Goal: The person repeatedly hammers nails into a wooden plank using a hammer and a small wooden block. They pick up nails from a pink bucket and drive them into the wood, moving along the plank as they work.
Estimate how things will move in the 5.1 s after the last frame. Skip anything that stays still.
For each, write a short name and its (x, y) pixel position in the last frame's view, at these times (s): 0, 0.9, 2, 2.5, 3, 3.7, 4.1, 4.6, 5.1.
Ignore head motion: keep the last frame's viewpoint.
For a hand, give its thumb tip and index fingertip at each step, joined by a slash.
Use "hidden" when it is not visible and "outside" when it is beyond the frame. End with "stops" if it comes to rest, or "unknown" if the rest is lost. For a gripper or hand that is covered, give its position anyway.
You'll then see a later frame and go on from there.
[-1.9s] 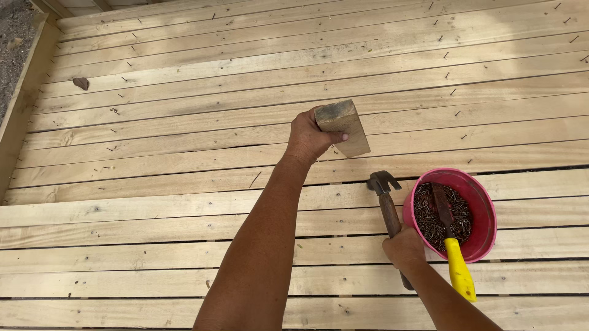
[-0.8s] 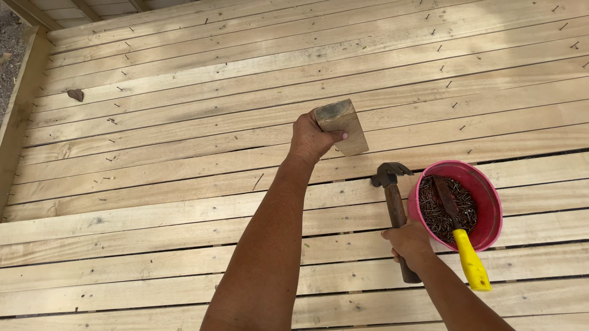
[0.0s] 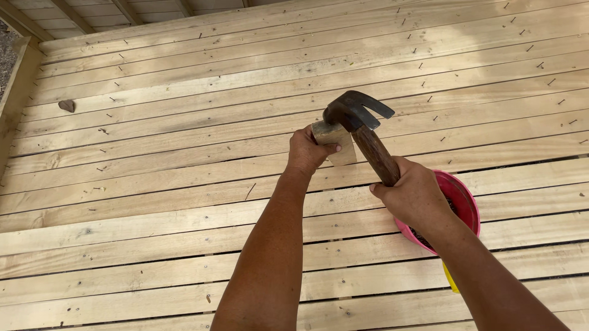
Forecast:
claw hammer with wooden handle: (371, 147) (370, 144) (369, 162) (376, 155) (405, 224) (353, 196) (367, 215) (373, 220) (372, 221)
small wooden block: (335, 141) (337, 144) (329, 144) (336, 148) (357, 141) (369, 137) (374, 136) (327, 147) (349, 145)
left hand: (341, 147)/(333, 134) (343, 154)/(334, 138) (343, 156)/(334, 141) (344, 158)/(335, 144) (359, 156)/(350, 138) (380, 146)/(366, 131) (376, 149)/(367, 127) (337, 156)/(327, 131) (357, 159)/(349, 135)
right hand: (370, 187)/(376, 175) (374, 188)/(381, 176) (375, 196)/(378, 188) (379, 196)/(384, 185) (386, 254)/(396, 257) (361, 223)/(365, 216) (371, 237)/(372, 228) (369, 247)/(371, 247) (369, 247)/(370, 248)

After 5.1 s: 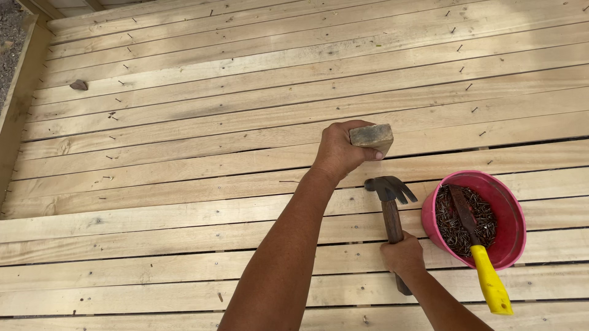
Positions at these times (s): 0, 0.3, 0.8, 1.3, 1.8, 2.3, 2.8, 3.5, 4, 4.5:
claw hammer with wooden handle: (391, 219) (387, 212) (391, 208) (388, 206) (388, 205) (389, 205) (388, 204) (398, 113) (405, 116) (403, 132)
small wooden block: (372, 139) (356, 136) (440, 118) (349, 107) (356, 106) (353, 108) (355, 113) (351, 109) (356, 115) (356, 112)
left hand: (380, 155)/(373, 128) (372, 145)/(361, 117) (440, 147)/(437, 106) (358, 117)/(344, 92) (364, 118)/(354, 91) (362, 122)/(352, 96) (360, 128)/(354, 104) (361, 118)/(337, 83) (367, 125)/(345, 85) (377, 120)/(348, 78)
right hand: (387, 247)/(387, 248) (386, 238)/(387, 232) (385, 235)/(388, 234) (384, 234)/(388, 234) (385, 235)/(390, 234) (384, 234)/(389, 232) (382, 232)/(389, 230) (394, 157)/(406, 152) (398, 161)/(410, 153) (401, 163)/(410, 154)

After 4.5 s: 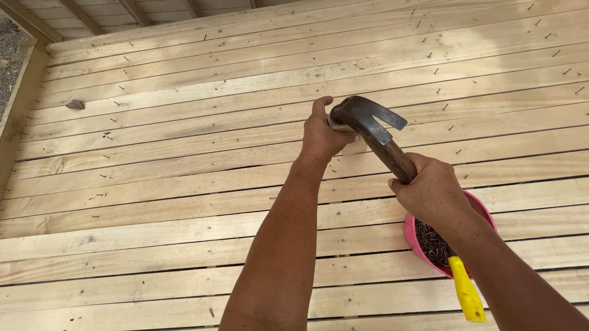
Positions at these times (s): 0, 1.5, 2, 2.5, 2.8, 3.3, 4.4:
claw hammer with wooden handle: (385, 149) (387, 155) (364, 198) (357, 193) (369, 216) (375, 226) (383, 255)
small wooden block: (342, 129) (345, 134) (362, 128) (366, 125) (369, 129) (383, 132) (392, 141)
left hand: (362, 136)/(333, 97) (358, 144)/(330, 100) (377, 142)/(357, 122) (382, 140)/(363, 117) (369, 143)/(363, 117) (377, 148)/(372, 125) (396, 150)/(382, 126)
right hand: (383, 178)/(392, 169) (386, 195)/(395, 191) (362, 226)/(370, 223) (364, 220)/(364, 212) (369, 241)/(374, 232) (374, 253)/(380, 247) (387, 282)/(390, 273)

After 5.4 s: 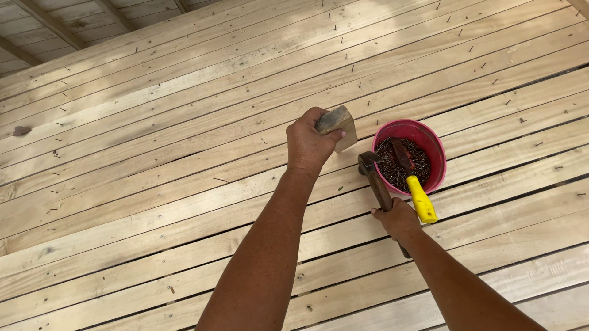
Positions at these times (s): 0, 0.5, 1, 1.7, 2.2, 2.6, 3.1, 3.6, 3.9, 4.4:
claw hammer with wooden handle: (379, 190) (411, 177) (405, 177) (460, 148) (507, 173) (440, 150) (409, 157) (413, 157) stops
small wooden block: (338, 126) (366, 113) (386, 113) (475, 75) (544, 97) (407, 84) (377, 115) stops
left hand: (344, 132)/(331, 118) (368, 127)/(350, 119) (385, 128)/(374, 120) (487, 97)/(473, 75) (553, 123)/(543, 91) (410, 103)/(403, 80) (375, 130)/(370, 114) (371, 130)/(367, 112) (373, 119)/(366, 113) (379, 117)/(368, 111)
right hand: (370, 210)/(386, 212) (401, 197)/(413, 198) (392, 195)/(402, 199) (434, 164)/(443, 174) (475, 187)/(483, 200) (420, 167)/(430, 175) (394, 176)/(405, 180) (405, 176)/(415, 178) stops

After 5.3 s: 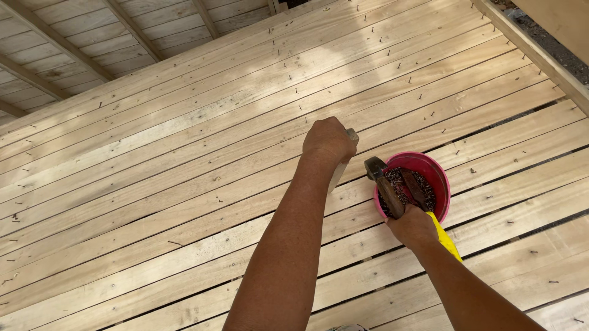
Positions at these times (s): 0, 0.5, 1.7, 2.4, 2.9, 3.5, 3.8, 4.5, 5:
claw hammer with wooden handle: (388, 194) (394, 203) (387, 151) (371, 129) (364, 132) (365, 125) (363, 142) (367, 120) (360, 145)
small wooden block: (346, 152) (346, 162) (316, 112) (306, 93) (315, 83) (302, 97) (304, 98) (304, 103) (324, 102)
pink bucket with nails and yellow-handled tool: (413, 188) (413, 188) (414, 131) (396, 83) (387, 98) (396, 86) (386, 74) (386, 68) (384, 66)
left hand: (350, 149)/(339, 146) (347, 159)/(343, 145) (317, 119)/(308, 102) (306, 102)/(299, 91) (313, 96)/(309, 94) (299, 105)/(297, 101) (303, 109)/(298, 102) (302, 108)/(296, 105) (320, 116)/(312, 112)
right hand: (386, 219)/(403, 218) (407, 222)/(407, 220) (403, 163)/(409, 163) (391, 136)/(390, 135) (368, 145)/(377, 143) (376, 139)/(378, 136) (383, 142)/(384, 139) (381, 129)/(384, 123) (357, 161)/(372, 162)

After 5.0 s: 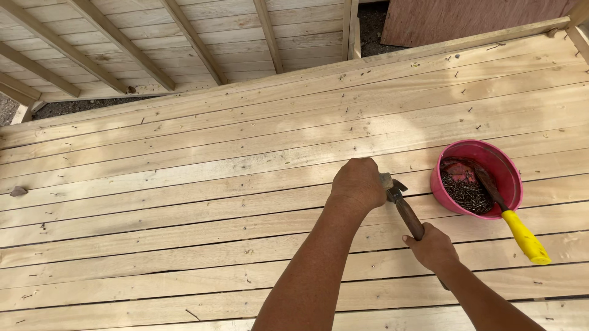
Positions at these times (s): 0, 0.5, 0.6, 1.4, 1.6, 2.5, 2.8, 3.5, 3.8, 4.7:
claw hammer with wooden handle: (409, 218) (406, 226) (406, 228) (414, 245) (414, 245) (409, 243) (414, 249) (418, 264) (411, 281) (411, 283)
small wooden block: (386, 182) (371, 209) (365, 215) (354, 254) (359, 252) (381, 245) (363, 248) (357, 247) (353, 252) (350, 254)
left hand: (377, 197)/(368, 187) (362, 222)/(360, 211) (360, 232)/(358, 215) (344, 273)/(349, 244) (349, 268)/(355, 242) (377, 259)/(369, 243) (373, 257)/(348, 219) (370, 261)/(335, 209) (374, 267)/(335, 212) (369, 268)/(338, 212)
right hand: (402, 237)/(418, 240) (414, 254)/(424, 251) (414, 255)/(423, 252) (422, 274)/(430, 269) (422, 275)/(431, 270) (411, 274)/(424, 270) (414, 284)/(425, 274) (415, 308)/(433, 303) (422, 319)/(438, 317) (425, 324)/(438, 320)

